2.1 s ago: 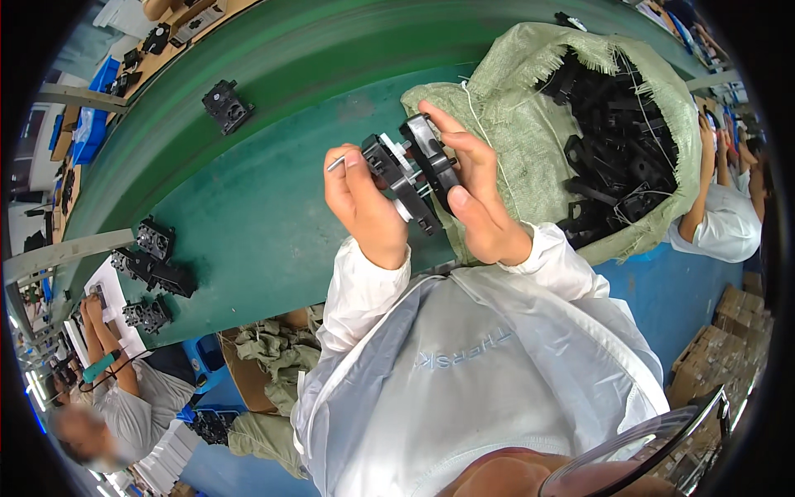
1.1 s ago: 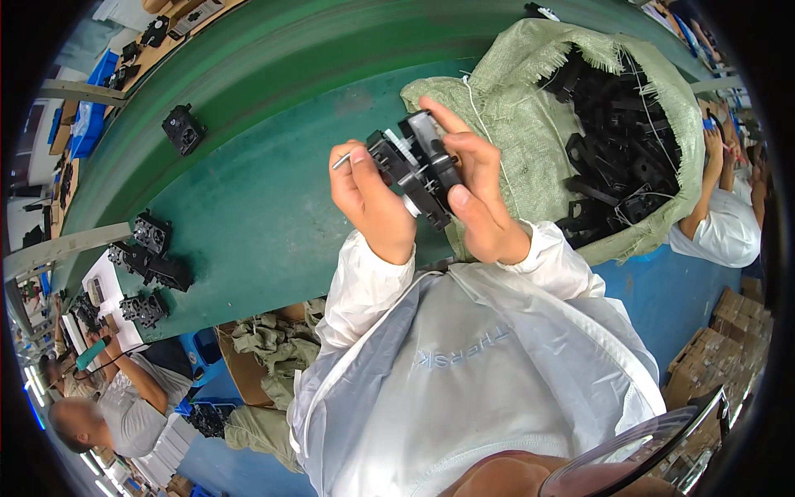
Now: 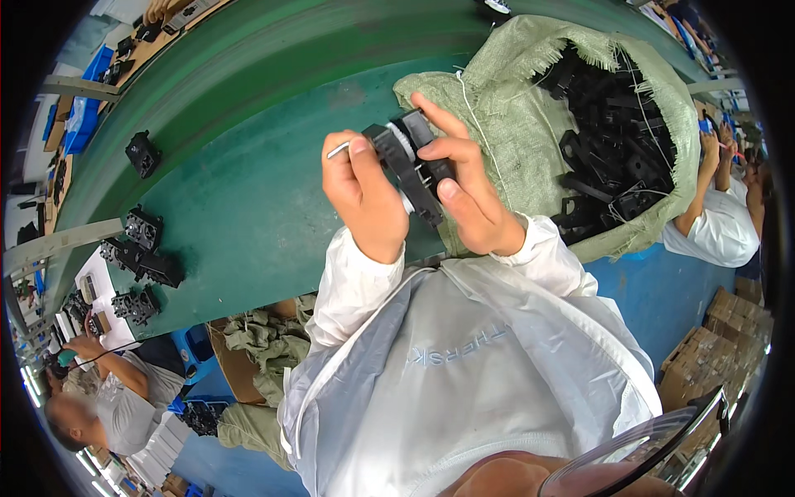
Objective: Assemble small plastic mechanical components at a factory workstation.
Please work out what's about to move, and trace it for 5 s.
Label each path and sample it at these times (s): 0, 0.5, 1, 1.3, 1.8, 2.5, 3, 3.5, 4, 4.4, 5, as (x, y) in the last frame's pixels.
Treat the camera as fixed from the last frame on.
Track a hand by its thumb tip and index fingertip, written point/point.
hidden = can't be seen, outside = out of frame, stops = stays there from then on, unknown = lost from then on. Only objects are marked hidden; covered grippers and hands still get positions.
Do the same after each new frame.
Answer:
black gearbox base with white gears: (401, 173) (406, 170) (493, 121) (502, 125) (456, 92) (271, 67) stops
black plastic gearbox cover: (429, 152) (432, 159) (509, 128) (507, 137) (459, 98) (273, 68) stops
black gearbox base with white gears: (496, 7) (496, 7) (496, 7) (496, 7) (496, 7) (496, 7) (393, 13) (604, 8) (584, 78) (536, 95) (486, 115)
black plastic gearbox cover: hidden hidden hidden hidden hidden (541, 233) (562, 229) (532, 158) (475, 106) (479, 112) (465, 126)
left hand: (356, 138)/(371, 150) (371, 129)/(385, 140) (460, 172)/(419, 118) (464, 172)/(430, 132) (421, 117)/(392, 84) (326, 66)/(304, 60) (308, 59)/(284, 61) (291, 40)/(284, 43) (360, 54)/(379, 79) (389, 58)/(397, 88) (413, 77)/(417, 101)
right hand: (450, 181)/(423, 146) (457, 172)/(434, 113) (491, 103)/(454, 89) (489, 93)/(456, 104) (464, 70)/(452, 65) (556, 234)/(554, 222) (566, 234)/(567, 214) (567, 163)/(544, 132) (496, 121)/(477, 63) (491, 121)/(480, 61) (490, 119)/(470, 74)

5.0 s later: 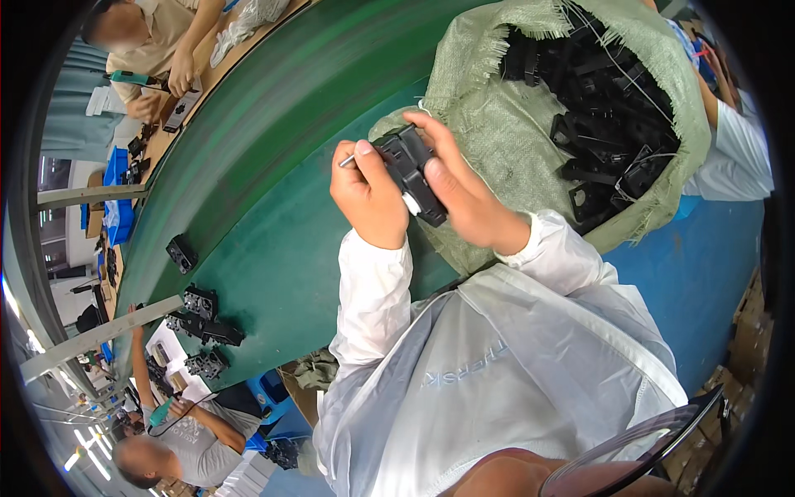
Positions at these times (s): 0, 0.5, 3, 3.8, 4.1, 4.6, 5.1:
black gearbox base with white gears: (404, 179) (405, 163) hidden hidden hidden hidden hidden
left hand: (360, 142)/(376, 160) (443, 182)/(406, 149) (367, 328)/(367, 328) (454, 295)/(452, 300) (440, 306)/(444, 309) (442, 263)/(443, 263) (425, 261)/(428, 262)
right hand: (433, 162)/(410, 118) (457, 123)/(431, 100) unknown

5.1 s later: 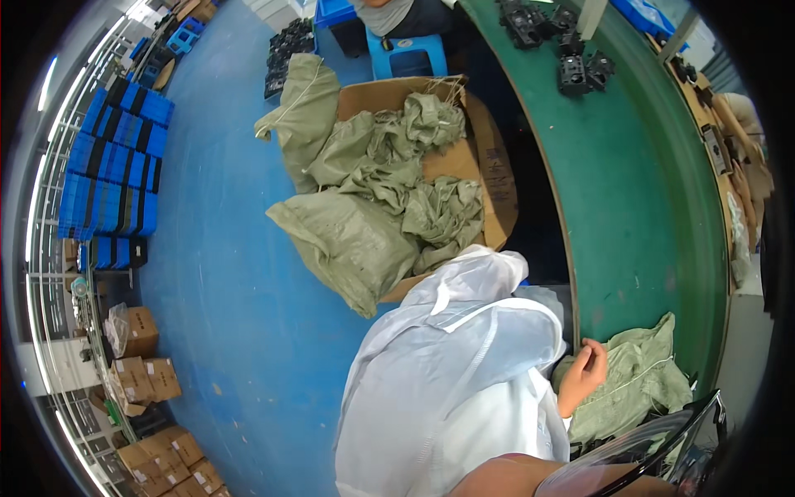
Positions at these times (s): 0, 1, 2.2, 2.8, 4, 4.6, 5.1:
black gearbox base with white gears: hidden (694, 323) (694, 323) (694, 323) (674, 188) (686, 213) (599, 330)
left hand: (511, 281)/(503, 280) (564, 291)/(558, 282) (528, 284)/(526, 279) (590, 384)/(602, 384) (669, 181)/(674, 178) (688, 207)/(685, 202) (632, 323)/(631, 323)
right hand: (587, 346)/(587, 341) (581, 340)/(582, 334) (586, 347)/(589, 343) (564, 487)/(582, 493) (543, 448)/(550, 456) (523, 468)/(540, 481) (526, 458)/(538, 452)

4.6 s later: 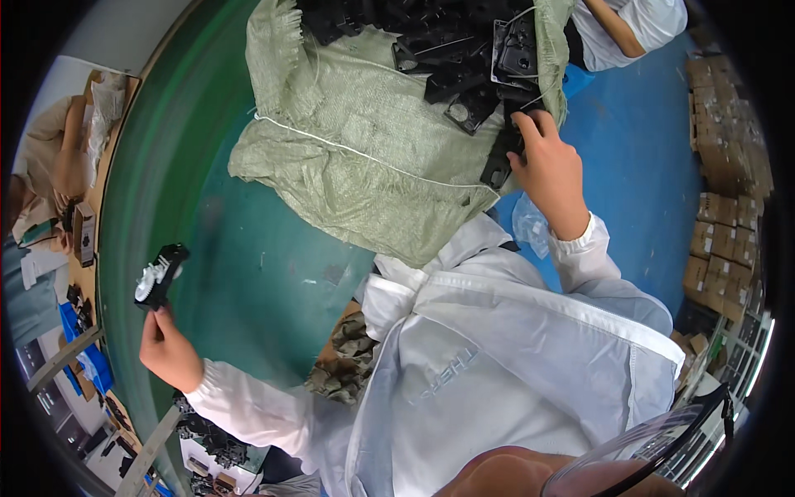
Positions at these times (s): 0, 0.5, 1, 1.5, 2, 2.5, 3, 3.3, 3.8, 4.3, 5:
black gearbox base with white gears: (160, 277) (320, 230) (266, 241) (214, 283) (207, 345) (208, 350) (215, 330) (186, 327) (230, 258) (163, 207) (139, 403)
black plastic gearbox cover: (502, 159) (488, 166) (464, 119) (400, 145) (272, 246) (261, 249) (267, 244) (258, 241) (282, 225) (164, 201) (139, 403)
green woven sack of black covers: (404, 106) (404, 106) (404, 106) (404, 106) (404, 106) (404, 106) (404, 106) (404, 106) (404, 106) (404, 106) (406, 54)
left hand: (160, 303)/(160, 299) (294, 256)/(295, 251) (268, 258)/(269, 250) (222, 287)/(221, 275) (210, 308)/(222, 292) (218, 282)/(235, 280) (225, 266)/(240, 261) (242, 251)/(237, 233) (336, 229)/(300, 213) (174, 205)/(167, 203) (306, 118)/(255, 101)
right hand: (520, 158)/(521, 123) (506, 160)/(489, 147) (482, 159)/(484, 156) (440, 190)/(404, 98) (319, 232)/(310, 219) (298, 254)/(278, 233) (300, 252)/(279, 234) (299, 255)/(266, 227) (322, 173)/(291, 162) (407, 128)/(391, 107) outside

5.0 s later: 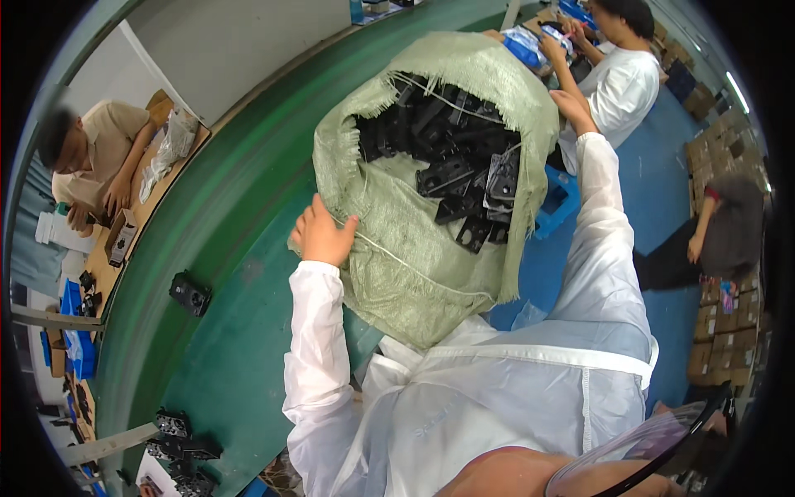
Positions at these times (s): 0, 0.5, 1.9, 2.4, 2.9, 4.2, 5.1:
green woven sack of black covers: (435, 180) (429, 170) (421, 166) (427, 192) (424, 204) (418, 189) (422, 195)
left hand: (351, 220)/(313, 195) (309, 213)/(301, 200) (434, 300)/(406, 252) (452, 317)/(454, 305) (397, 310)/(393, 305) (332, 308)/(334, 323) (375, 308)/(369, 304)
right hand: (547, 88)/(545, 93) (541, 62)/(537, 49) outside outside outside (510, 12)/(516, 16) (519, 234)/(512, 223)

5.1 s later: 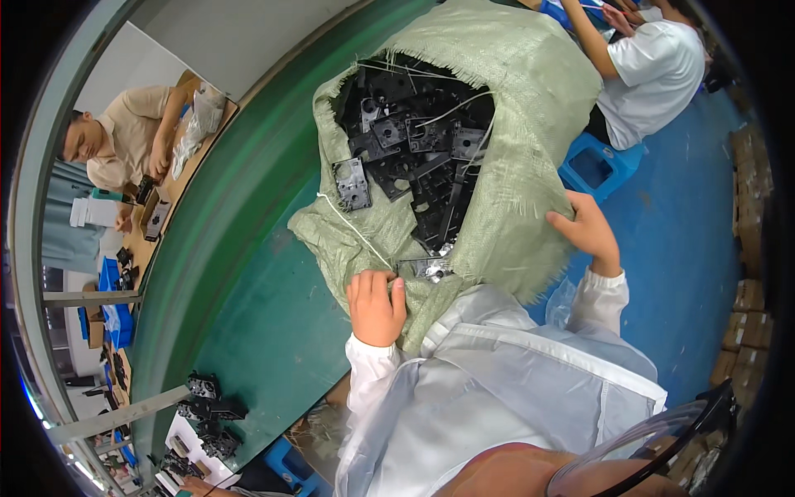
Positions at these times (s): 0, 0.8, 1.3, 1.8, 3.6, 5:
green woven sack of black covers: (450, 168) (487, 139) stops
left hand: (396, 284)/(390, 279) (122, 84)/(107, 59) unknown
right hand: (551, 216)/(546, 203) (564, 175)/(561, 166) (575, 187)/(575, 179) (571, 176)/(570, 170) (562, 173)/(561, 167) (552, 186)/(550, 188)

